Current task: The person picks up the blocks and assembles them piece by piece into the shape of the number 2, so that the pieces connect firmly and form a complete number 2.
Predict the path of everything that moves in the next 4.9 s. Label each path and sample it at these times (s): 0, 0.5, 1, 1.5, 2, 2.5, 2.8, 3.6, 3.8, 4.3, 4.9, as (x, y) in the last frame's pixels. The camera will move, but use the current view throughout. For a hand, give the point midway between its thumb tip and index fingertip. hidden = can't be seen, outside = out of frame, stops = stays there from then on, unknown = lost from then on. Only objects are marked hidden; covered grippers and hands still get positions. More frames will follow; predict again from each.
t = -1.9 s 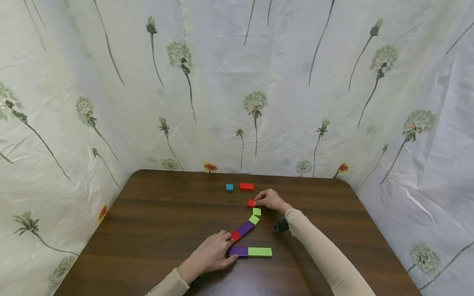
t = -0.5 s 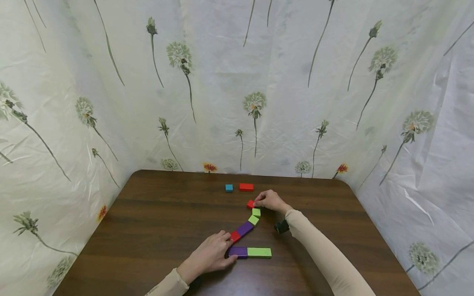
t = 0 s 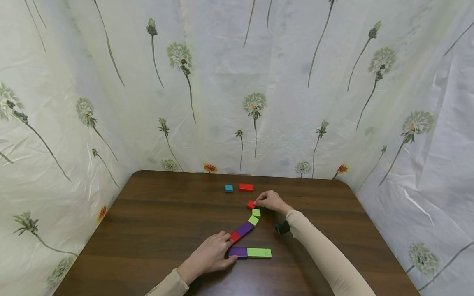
left hand: (243, 248) (243, 248) (243, 248) (243, 247) (243, 248) (243, 248) (243, 248) (241, 248) (241, 248) (241, 248) (237, 224)

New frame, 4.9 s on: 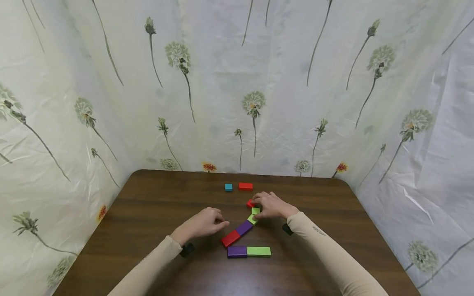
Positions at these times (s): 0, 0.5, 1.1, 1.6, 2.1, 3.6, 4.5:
left hand: (236, 223) (218, 200) (220, 188) (232, 181) (239, 181) (252, 183) (252, 185)

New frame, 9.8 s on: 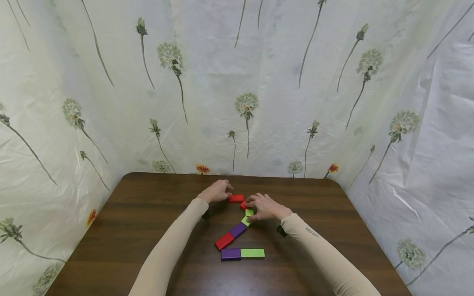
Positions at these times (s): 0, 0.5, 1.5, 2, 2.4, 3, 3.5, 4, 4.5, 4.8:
left hand: (242, 191) (241, 190) (235, 182) (231, 182) (231, 184) (231, 186) (231, 186) (232, 187) (231, 192) (230, 193)

